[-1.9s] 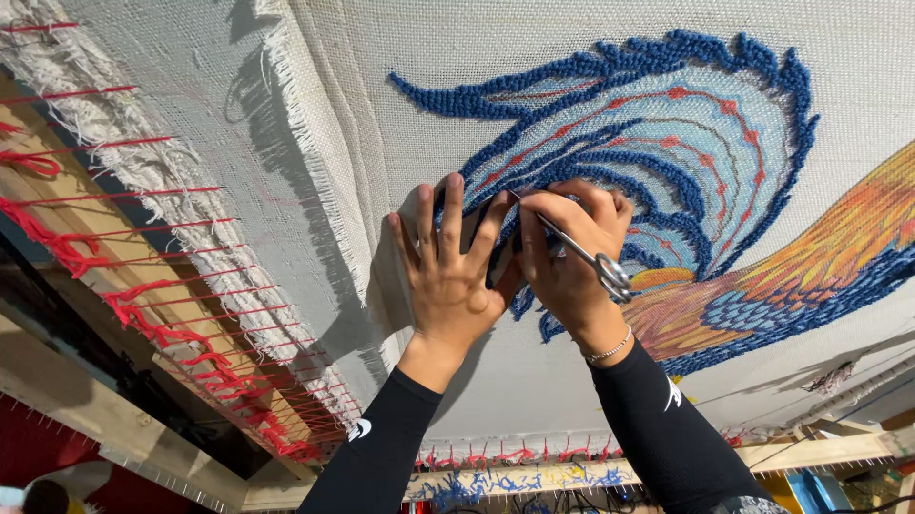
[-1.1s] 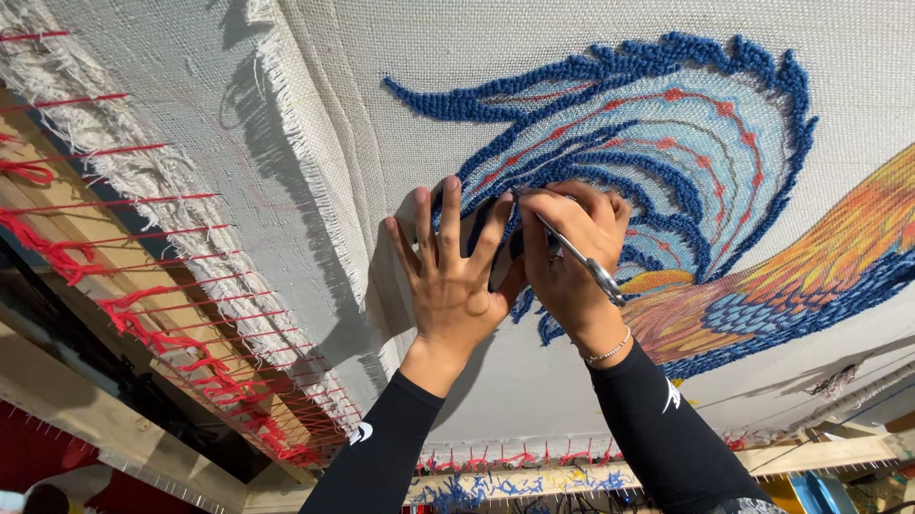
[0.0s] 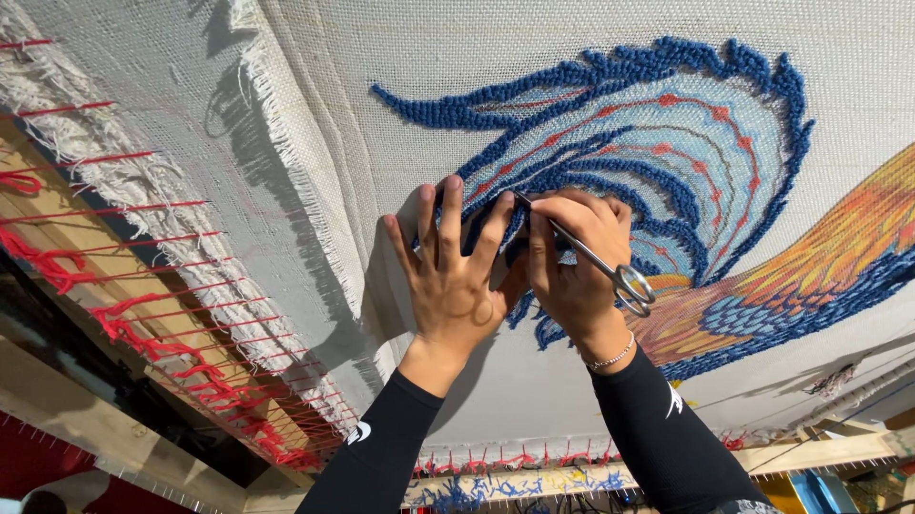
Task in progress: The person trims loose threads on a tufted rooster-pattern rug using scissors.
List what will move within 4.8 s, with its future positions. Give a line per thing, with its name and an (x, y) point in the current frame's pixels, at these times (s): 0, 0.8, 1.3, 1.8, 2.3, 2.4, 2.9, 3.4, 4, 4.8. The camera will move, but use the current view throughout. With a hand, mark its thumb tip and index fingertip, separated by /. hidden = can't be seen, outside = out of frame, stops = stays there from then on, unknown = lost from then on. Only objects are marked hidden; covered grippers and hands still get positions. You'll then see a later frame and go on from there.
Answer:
metal scissors: (586, 253) (577, 246) (611, 256) (594, 240) (684, 269) (678, 262) (634, 245) (633, 232) (625, 229) (654, 231)
left hand: (525, 246)/(508, 196) (532, 249)/(506, 194) (532, 246)/(511, 191) (531, 239)/(522, 185) (553, 263)/(527, 205) (555, 263)/(534, 200) (573, 247)/(551, 178) (577, 241)/(550, 172) stops
right hand: (536, 214)/(538, 204) (528, 208)/(529, 197) (555, 209)/(556, 201) (542, 202)/(546, 192) (623, 228)/(644, 210) (620, 223)/(637, 207) (584, 202)/(590, 194) (581, 184)/(587, 178) (580, 184)/(582, 178) (593, 189)/(602, 177)

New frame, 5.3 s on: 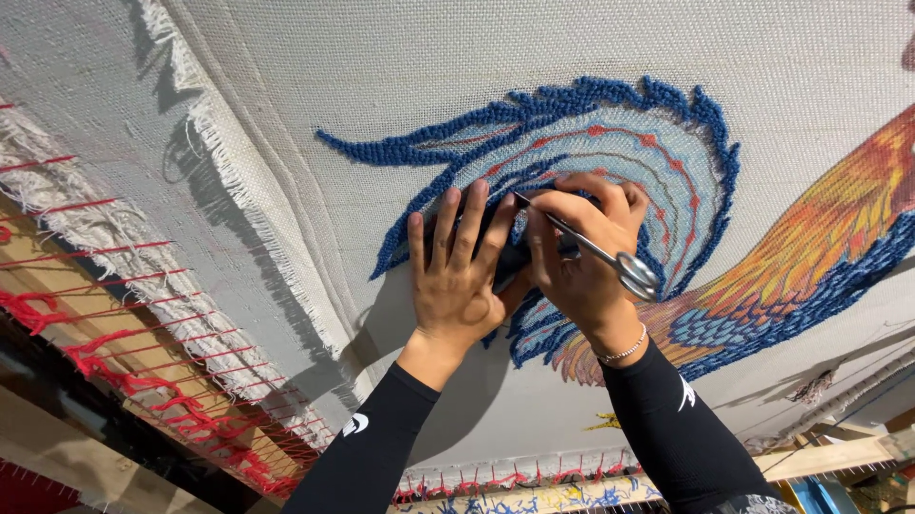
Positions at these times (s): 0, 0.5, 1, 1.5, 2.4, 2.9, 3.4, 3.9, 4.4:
metal scissors: (589, 246) (583, 249) (604, 251) (603, 252) (594, 246) (639, 265) (682, 311) (644, 297) (619, 321)
left hand: (541, 261)/(509, 198) (542, 259)/(508, 199) (539, 256)/(496, 202) (539, 260)/(507, 199) (532, 256)/(511, 201) (541, 266)/(508, 208) (537, 284)/(508, 223) (538, 289)/(513, 229) (526, 300)/(498, 242)
right hand: (534, 211)/(537, 199) (534, 210)/(534, 201) (540, 214)/(546, 205) (546, 216)/(550, 207) (537, 210)/(543, 200) (575, 225)/(579, 216) (621, 264)/(629, 255) (590, 253)/(597, 245) (567, 279)/(574, 271)

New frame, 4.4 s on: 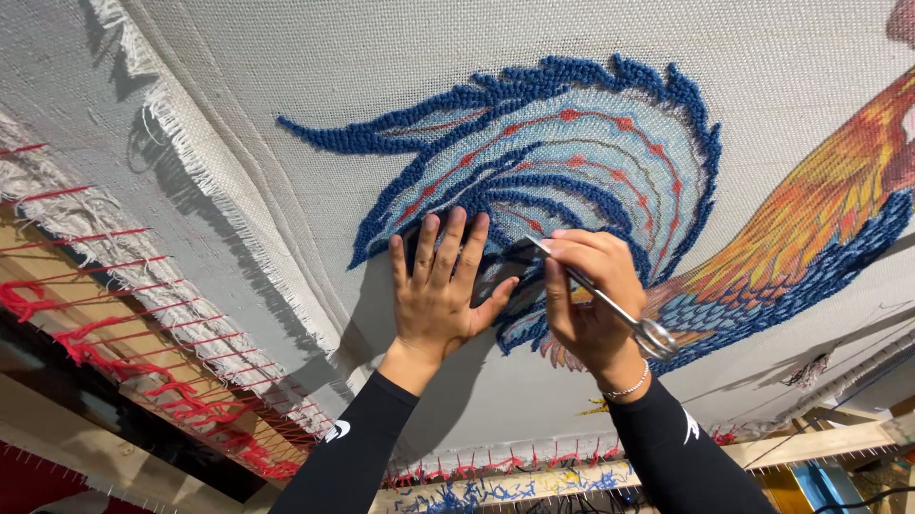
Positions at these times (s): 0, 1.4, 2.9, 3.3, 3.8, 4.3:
metal scissors: (600, 296) (631, 348) (484, 342) stops
left hand: (513, 278)/(482, 219) (476, 344)/(459, 299) (435, 299)/(378, 268) stops
right hand: (549, 255)/(554, 246) (590, 319)/(592, 310) (453, 315)/(453, 307) stops

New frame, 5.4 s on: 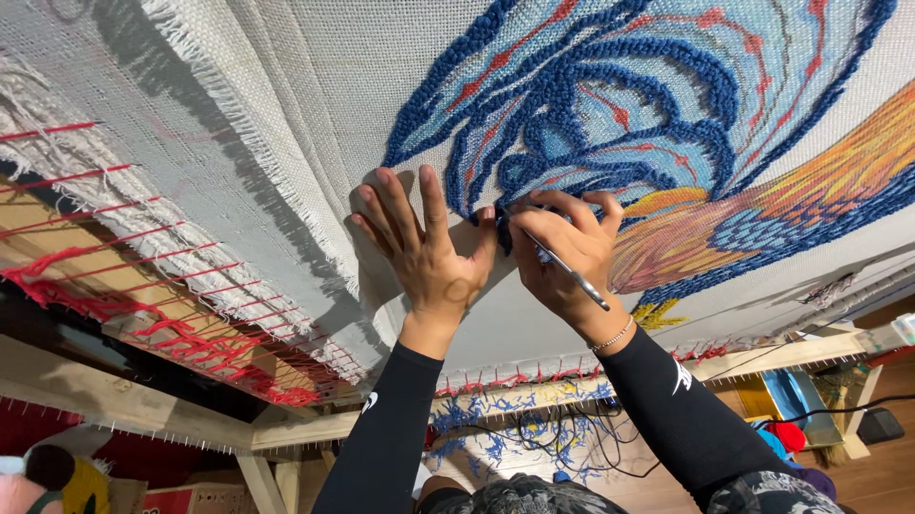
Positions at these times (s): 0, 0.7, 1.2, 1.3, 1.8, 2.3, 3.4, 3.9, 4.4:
metal scissors: (556, 261) (575, 271) (569, 267) (565, 264) (572, 267) (556, 267) (552, 261) (564, 259) (577, 263)
right hand: (513, 222)/(518, 219) (529, 230)/(531, 229) (525, 225)/(527, 224) (519, 222)/(524, 221) (526, 228)/(531, 225) (512, 223)/(515, 217) (512, 217)/(511, 212) (520, 215)/(523, 218) (532, 220)/(537, 224)

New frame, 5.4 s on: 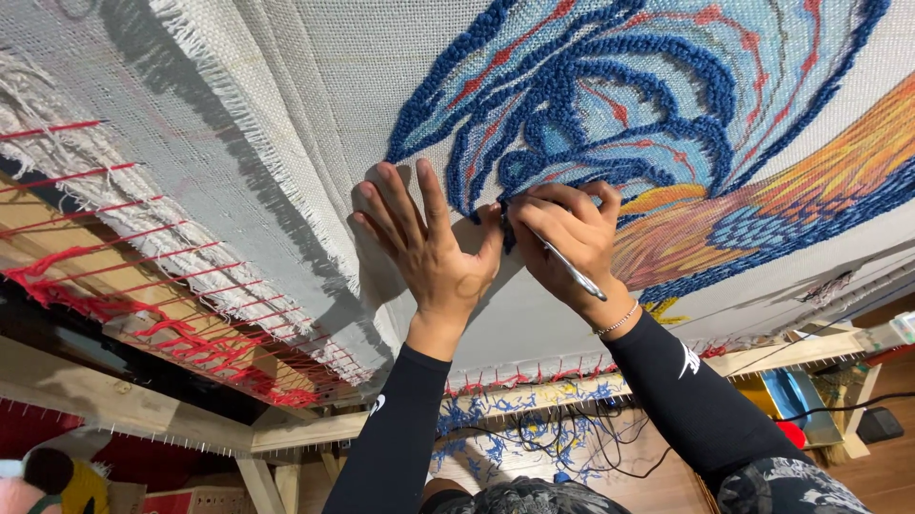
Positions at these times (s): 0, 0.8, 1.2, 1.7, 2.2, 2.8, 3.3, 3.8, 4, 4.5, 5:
metal scissors: (556, 256) (569, 256) (561, 248) (563, 245) (552, 252) (556, 245) (560, 250) (582, 267) (581, 276) (558, 278) (545, 266)
left hand: (496, 206)/(422, 163) (495, 207)/(421, 162) (497, 201)/(420, 157) (496, 201)/(422, 159) (493, 195)/(419, 154) (493, 197)/(415, 156) (495, 197)/(414, 158) (490, 210)/(416, 161) (475, 216)/(413, 166) (482, 222)/(412, 187) (486, 219)/(410, 181)
right hand: (515, 209)/(517, 209) (521, 216)/(525, 215) (518, 206)/(519, 208) (520, 207)/(519, 210) (511, 211)/(511, 202) (515, 204)/(514, 203) (515, 211)/(516, 211) (531, 222)/(535, 221) (532, 232)/(537, 234) (514, 235)/(518, 235) (502, 225)/(503, 219)

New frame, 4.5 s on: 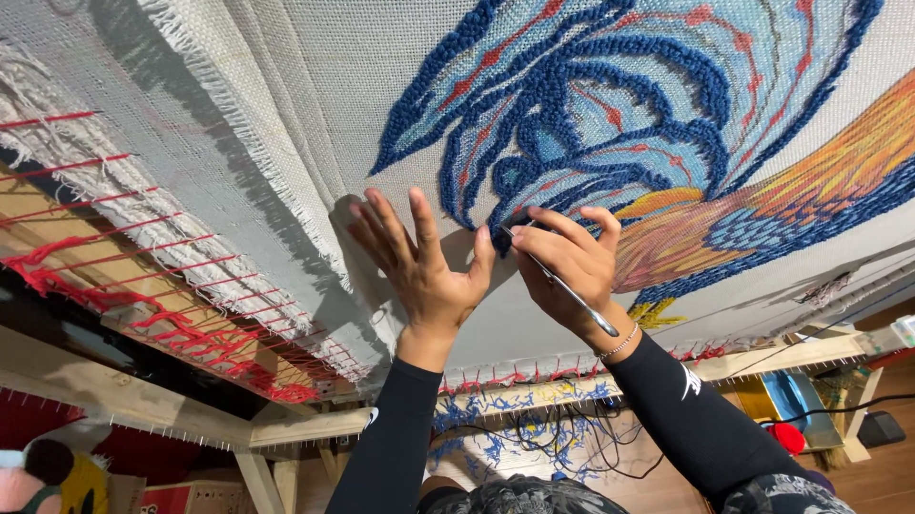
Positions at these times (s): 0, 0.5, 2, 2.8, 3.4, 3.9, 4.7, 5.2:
metal scissors: (560, 284) (548, 272) (550, 271) (553, 269) (558, 272) (551, 270) (552, 264) (562, 273)
left hand: (484, 227)/(415, 192) (488, 224)/(414, 186) (490, 222)/(406, 176) stops
right hand: (517, 240)/(521, 241) (505, 230)/(506, 224) (508, 235)/(507, 225) (507, 233)/(508, 227) (508, 233)/(513, 233) (505, 231)/(505, 226) (504, 228)/(505, 223) (513, 235)/(515, 233)

